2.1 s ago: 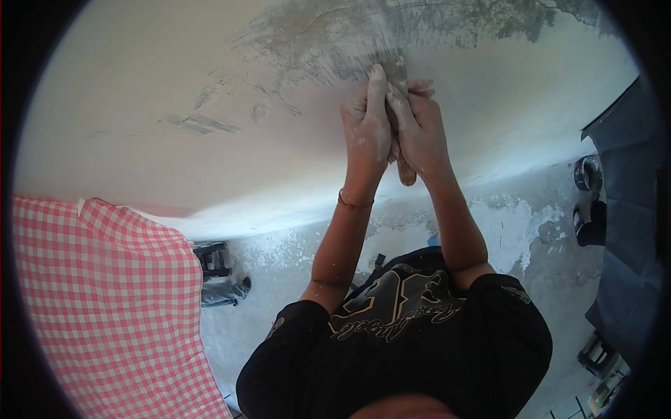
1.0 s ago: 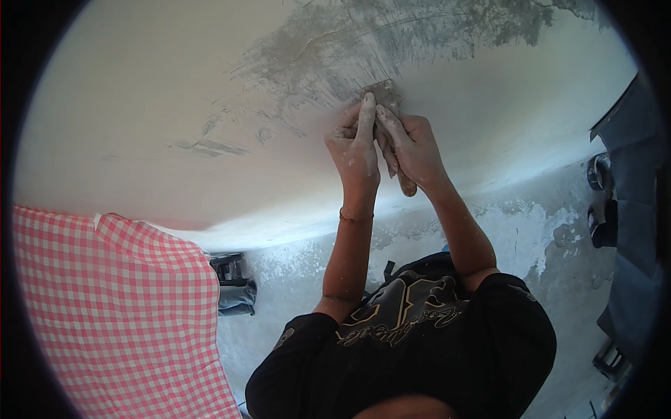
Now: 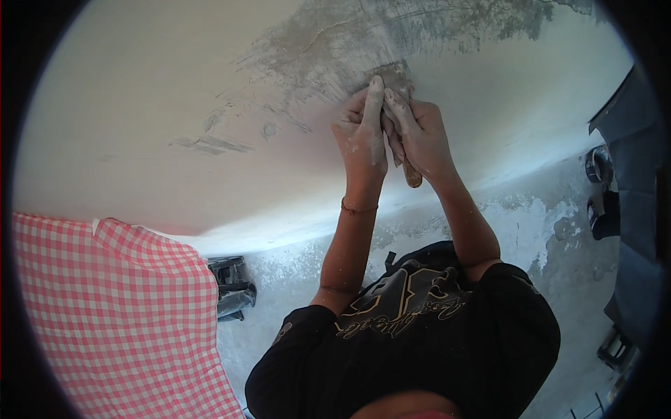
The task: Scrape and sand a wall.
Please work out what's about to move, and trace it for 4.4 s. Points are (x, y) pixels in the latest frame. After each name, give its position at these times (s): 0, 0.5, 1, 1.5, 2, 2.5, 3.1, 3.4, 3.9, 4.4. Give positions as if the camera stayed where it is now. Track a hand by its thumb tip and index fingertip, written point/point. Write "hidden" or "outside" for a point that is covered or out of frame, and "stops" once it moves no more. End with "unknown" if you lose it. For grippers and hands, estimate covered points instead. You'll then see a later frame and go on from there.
wooden-handled metal scraper: (399, 126) (404, 131) (393, 116) (396, 126) (398, 131) (393, 118) (401, 140) (403, 144) (393, 133) (398, 129)
left hand: (373, 84)/(394, 90) (378, 96)/(396, 99) (363, 80)/(385, 86) (370, 89)/(393, 96) (371, 97)/(391, 103) (363, 84)/(382, 91) (372, 99)/(381, 90) (373, 104)/(383, 93) (360, 93)/(373, 85) (370, 90)/(384, 88)
right hand: (390, 92)/(390, 131) (395, 104)/(396, 142) (380, 90)/(385, 130) (387, 98)/(390, 137) (389, 105)/(392, 144) (383, 91)/(386, 131) (486, 411)/(461, 350) outside/(456, 361) (396, 270)/(429, 248) (394, 121)/(395, 148)

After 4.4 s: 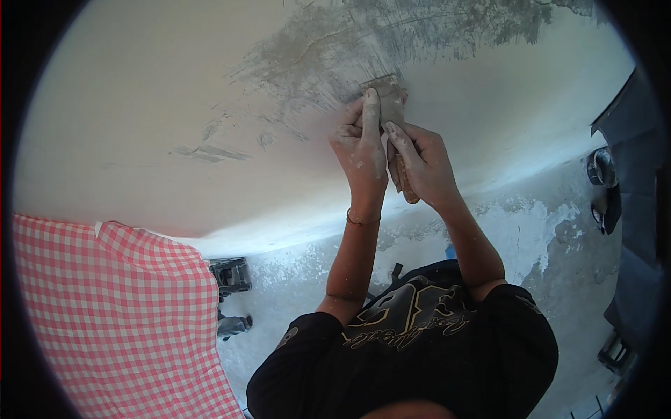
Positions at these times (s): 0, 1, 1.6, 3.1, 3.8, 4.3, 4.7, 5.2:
wooden-handled metal scraper: (394, 136) (389, 131) (394, 140) (416, 138) (413, 131) (407, 112) (408, 105) (411, 97)
left hand: (367, 97)/(381, 94) (360, 92)/(382, 91) (371, 100)/(403, 104) (399, 97)/(429, 108) (394, 98)/(418, 106) (389, 63)/(423, 82) (386, 50)/(424, 73) (388, 44)/(425, 74)
right hand: (390, 128)/(391, 155) (379, 112)/(381, 148) (389, 129)/(378, 140) (414, 120)/(402, 139) (409, 123)/(398, 125) (407, 88)/(394, 103) (402, 78)/(392, 96) (407, 74)/(394, 90)

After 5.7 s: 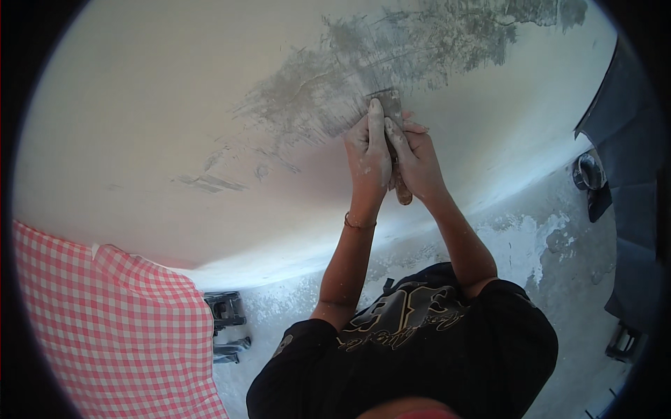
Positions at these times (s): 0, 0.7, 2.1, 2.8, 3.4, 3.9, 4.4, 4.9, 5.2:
wooden-handled metal scraper: (393, 147) (388, 155) (328, 192) (306, 209) (330, 199) (314, 189) (303, 189) (302, 197) (292, 205)
left hand: (373, 100)/(405, 115) (351, 115)/(388, 118) (308, 180)/(327, 173) (276, 187)/(289, 179) (302, 176)/(315, 168) (280, 170)/(295, 164) (262, 164)/(302, 151) (265, 169)/(308, 161) (257, 179)/(294, 170)
right hand: (390, 120)/(378, 138) (394, 179)/(388, 190) (337, 203)/(332, 207) (367, 284)/(386, 239) unknown

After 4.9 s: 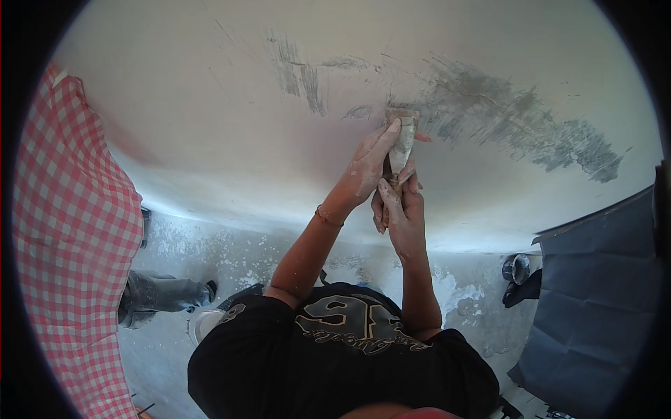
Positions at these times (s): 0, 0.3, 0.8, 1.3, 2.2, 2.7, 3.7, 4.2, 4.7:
wooden-handled metal scraper: (397, 166) (372, 163) (355, 170) (354, 171) (340, 183) (347, 159) (333, 169) (337, 171) (339, 181)
left hand: (393, 119)/(424, 142) (366, 119)/(396, 136) (348, 124)/(374, 140) (349, 131)/(372, 153) (334, 189)/(348, 211) (346, 202)/(338, 200) (330, 180)/(330, 188) (340, 181)/(340, 195) (341, 194)/(350, 194)
right hand: (385, 181)/(381, 179) (363, 188)/(356, 192) (345, 199)/(338, 204) (346, 199)/(339, 212) (338, 158)/(340, 165) (328, 221)/(334, 193) (329, 170)/(342, 162) (327, 195)/(346, 172) (339, 218)/(351, 180)

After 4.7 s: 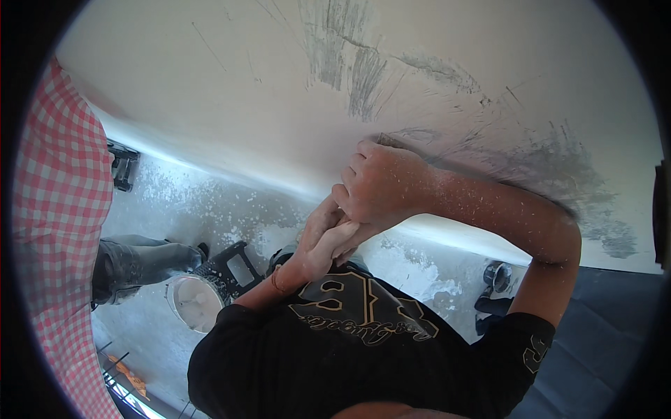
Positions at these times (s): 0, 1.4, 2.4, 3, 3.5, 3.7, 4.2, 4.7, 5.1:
wooden-handled metal scraper: (354, 193) (355, 201) (353, 220) (348, 202) (348, 211) (345, 215) (344, 209) (348, 223) (345, 221)
left hand: (354, 216)/(363, 211) (362, 219)/(347, 198) (365, 231)/(344, 224) (357, 210)/(337, 206) (363, 215)/(344, 214) (358, 217)/(340, 216) (360, 214)/(340, 212) (359, 225)/(342, 226) (362, 225)/(339, 225)
right hand: (344, 238)/(369, 193) (357, 179)/(377, 175) (351, 194)/(377, 186) (343, 177)/(378, 175) (358, 185)/(379, 182) (356, 191)/(375, 187) (357, 187)/(383, 185) (363, 198)/(384, 198) (347, 200)/(381, 195)

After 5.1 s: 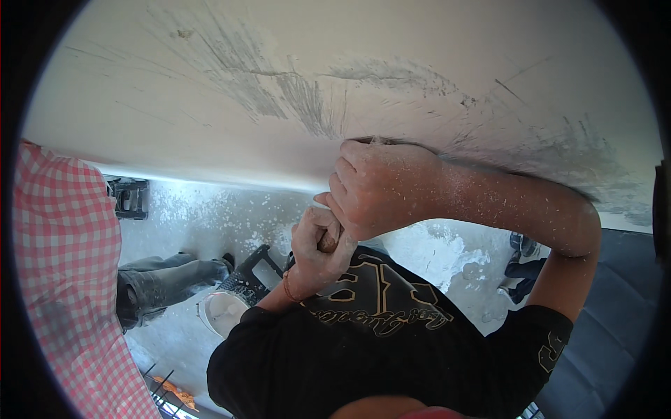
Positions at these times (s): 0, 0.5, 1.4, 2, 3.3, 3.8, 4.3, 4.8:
wooden-handled metal scraper: (338, 224) (340, 225) (333, 227) (326, 222) (321, 213) stops
left hand: (358, 225)/(332, 229) (358, 223)/(338, 232) (353, 227)/(330, 236) (341, 223)/(318, 231) (342, 214)/(315, 221) (340, 217)/(315, 223) (336, 214)/(312, 220) (343, 216)/(318, 221)
right hand: (336, 200)/(373, 189) (352, 191)/(374, 187) (339, 195)/(366, 185) (323, 193)/(356, 180) (318, 184)/(357, 174) (321, 190)/(358, 178) (322, 184)/(353, 173) (330, 181)/(357, 173)

